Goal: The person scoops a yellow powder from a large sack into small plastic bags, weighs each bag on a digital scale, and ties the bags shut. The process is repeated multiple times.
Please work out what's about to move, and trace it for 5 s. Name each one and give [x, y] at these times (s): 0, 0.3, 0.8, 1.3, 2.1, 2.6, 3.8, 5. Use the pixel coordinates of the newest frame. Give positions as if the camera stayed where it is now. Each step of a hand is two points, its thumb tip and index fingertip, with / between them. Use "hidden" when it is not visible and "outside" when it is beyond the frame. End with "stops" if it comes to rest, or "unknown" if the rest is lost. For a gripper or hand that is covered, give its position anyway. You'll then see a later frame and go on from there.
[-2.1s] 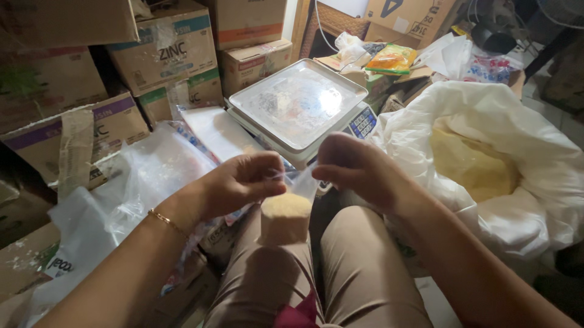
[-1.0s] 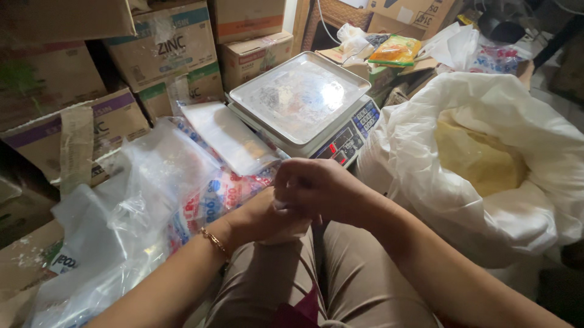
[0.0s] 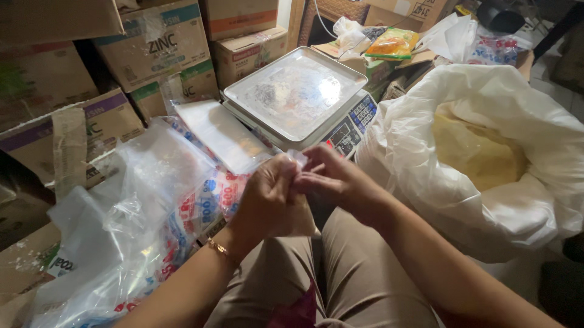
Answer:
small plastic bag of yellow powder: [297, 215] [307, 219] [307, 206] [307, 193] [287, 198] [279, 219] [284, 221] [356, 171]
left hand: [293, 164]/[302, 181] [327, 161]/[332, 172] [340, 193]/[345, 190] [348, 207]/[350, 212] [298, 189]/[302, 162] [296, 192]/[295, 204] [288, 185]/[291, 196] [312, 138]/[318, 137]
right hand: [298, 179]/[296, 169] [309, 205]/[298, 186] [304, 204]/[300, 194] [290, 197]/[293, 193] [290, 164]/[278, 162] [305, 160]/[290, 156] [298, 196]/[302, 194] [332, 155]/[321, 156]

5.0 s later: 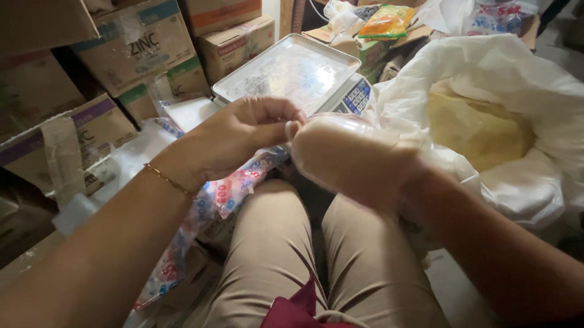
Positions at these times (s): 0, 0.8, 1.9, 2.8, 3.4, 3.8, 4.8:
small plastic bag of yellow powder: [342, 159] [272, 209] [264, 215] [274, 210] [269, 214] [273, 217] [276, 216]
left hand: [295, 128]/[302, 127] [266, 170]/[274, 171] [267, 181]/[270, 176] [264, 188]/[269, 177] [267, 179]/[260, 175] [265, 180]/[262, 171] [275, 194]/[279, 187]
right hand: [316, 145]/[305, 146] [287, 179]/[288, 177] [269, 184]/[275, 175] [283, 184]/[281, 178] [274, 185]/[279, 180] [271, 188]/[278, 181] [277, 179]/[279, 188]

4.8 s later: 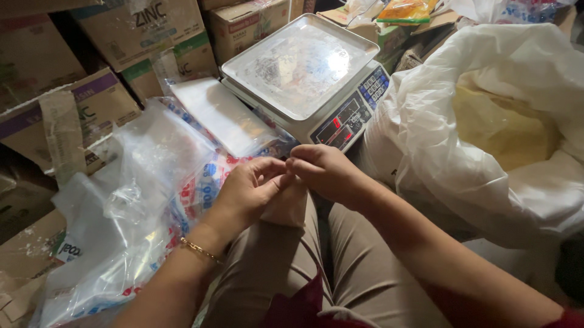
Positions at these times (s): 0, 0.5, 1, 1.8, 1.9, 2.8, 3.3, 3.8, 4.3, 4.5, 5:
small plastic bag of yellow powder: [287, 202] [291, 202] [291, 204] [288, 205] [290, 204] [283, 204] [286, 204] [291, 210] [294, 190] [307, 185] [365, 154]
left hand: [287, 180]/[290, 172] [298, 182]/[292, 169] [299, 180]/[290, 173] [300, 179]/[289, 168] [299, 178]/[286, 166] [277, 179]/[278, 168] [290, 183]/[283, 163] [291, 179]/[288, 163] [306, 201]/[292, 167] [319, 218]/[301, 188] [368, 186]/[357, 177]
right hand: [290, 164]/[291, 174] [295, 162]/[296, 175] [300, 161]/[301, 172] [296, 162]/[295, 174] [298, 162]/[297, 172] [287, 167]/[287, 167] [291, 160]/[291, 163] [304, 159]/[306, 160] [313, 149]/[313, 151] [333, 128]/[330, 133] [384, 154]/[358, 140]

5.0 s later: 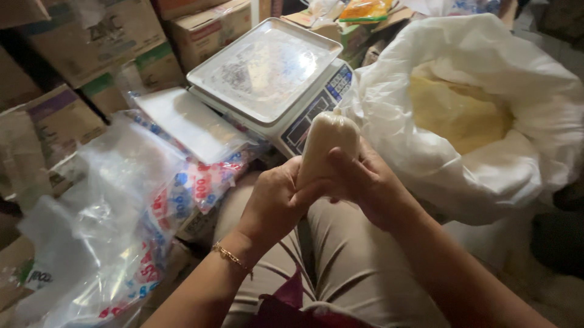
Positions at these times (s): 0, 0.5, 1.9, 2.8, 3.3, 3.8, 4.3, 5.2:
small plastic bag of yellow powder: [327, 150] [409, 137] outside hidden hidden hidden hidden hidden
empty small clear plastic bag: hidden hidden hidden hidden [200, 116] [192, 112] [182, 110] [285, 151]
left hand: [332, 182]/[323, 174] [385, 175]/[380, 194] [509, 272]/[501, 267] [298, 172]/[297, 169] [237, 157]/[234, 149] [220, 151]/[225, 149] [212, 145]/[212, 145] [298, 108]/[293, 121]
right hand: [340, 149]/[320, 138] [428, 149]/[404, 165] [580, 312]/[569, 305] [422, 217]/[411, 216] [355, 199]/[345, 200] [328, 189]/[319, 191] [316, 185]/[308, 188] [306, 131]/[308, 108]

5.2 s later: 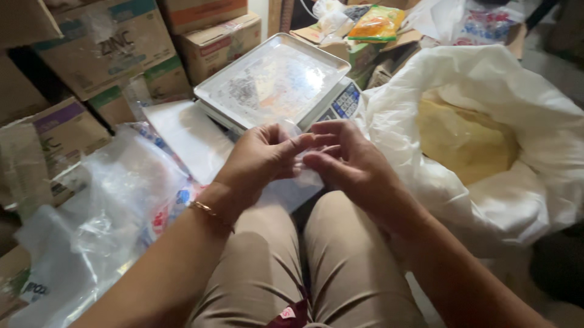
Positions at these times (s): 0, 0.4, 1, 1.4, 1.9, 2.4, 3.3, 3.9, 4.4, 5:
empty small clear plastic bag: [292, 178] [310, 173] [313, 166] [312, 183] [317, 176] [315, 180] [320, 199] [321, 193] [332, 186] [327, 174]
translucent plastic sack liner: [470, 123] [470, 123] [470, 123] [470, 123] [470, 123] [470, 123] [470, 123] [463, 103] [478, 114] [459, 101]
left hand: [305, 133]/[300, 144] [315, 133]/[321, 141] [306, 136]/[295, 157] [320, 146]/[311, 166] [318, 145]/[306, 167] [304, 156]/[304, 154] [316, 182]/[326, 179] [317, 178]/[329, 174] [324, 172]/[336, 169] [315, 159]/[324, 153]
right hand: [313, 157]/[315, 132] [317, 160]/[330, 139] [335, 146]/[343, 125] [331, 156]/[337, 128] [333, 156]/[335, 124] [327, 178]/[318, 165] [452, 138]/[458, 144] [437, 100]/[463, 106] [462, 135]/[514, 100] [436, 125]/[466, 107]

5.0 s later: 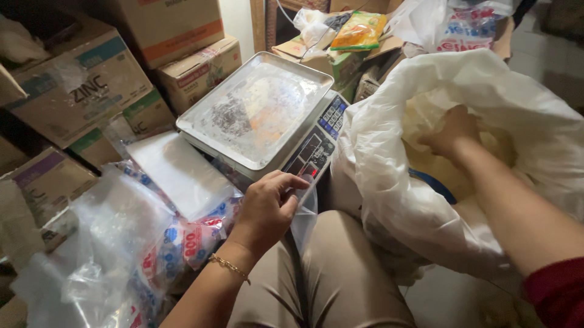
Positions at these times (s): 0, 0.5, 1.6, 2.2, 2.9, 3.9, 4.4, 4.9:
empty small clear plastic bag: [305, 215] [304, 214] [342, 153] [451, 141] [423, 166] [423, 164] [421, 161] [428, 134]
translucent plastic sack liner: [438, 118] [438, 121] [469, 141] outside outside outside outside outside
left hand: [294, 195]/[303, 187] [291, 194]/[301, 187] [330, 110]/[346, 103] [462, 85]/[476, 77] [441, 145]/[443, 145] [434, 135]/[434, 131] [431, 134]/[436, 122] [438, 111]/[440, 102]
right hand: [419, 139]/[447, 118] [443, 150]/[469, 110] [476, 159]/[471, 143] [549, 172]/[539, 158] [583, 175]/outside [578, 137]/outside [562, 122]/[571, 65] [535, 153]/[544, 105]

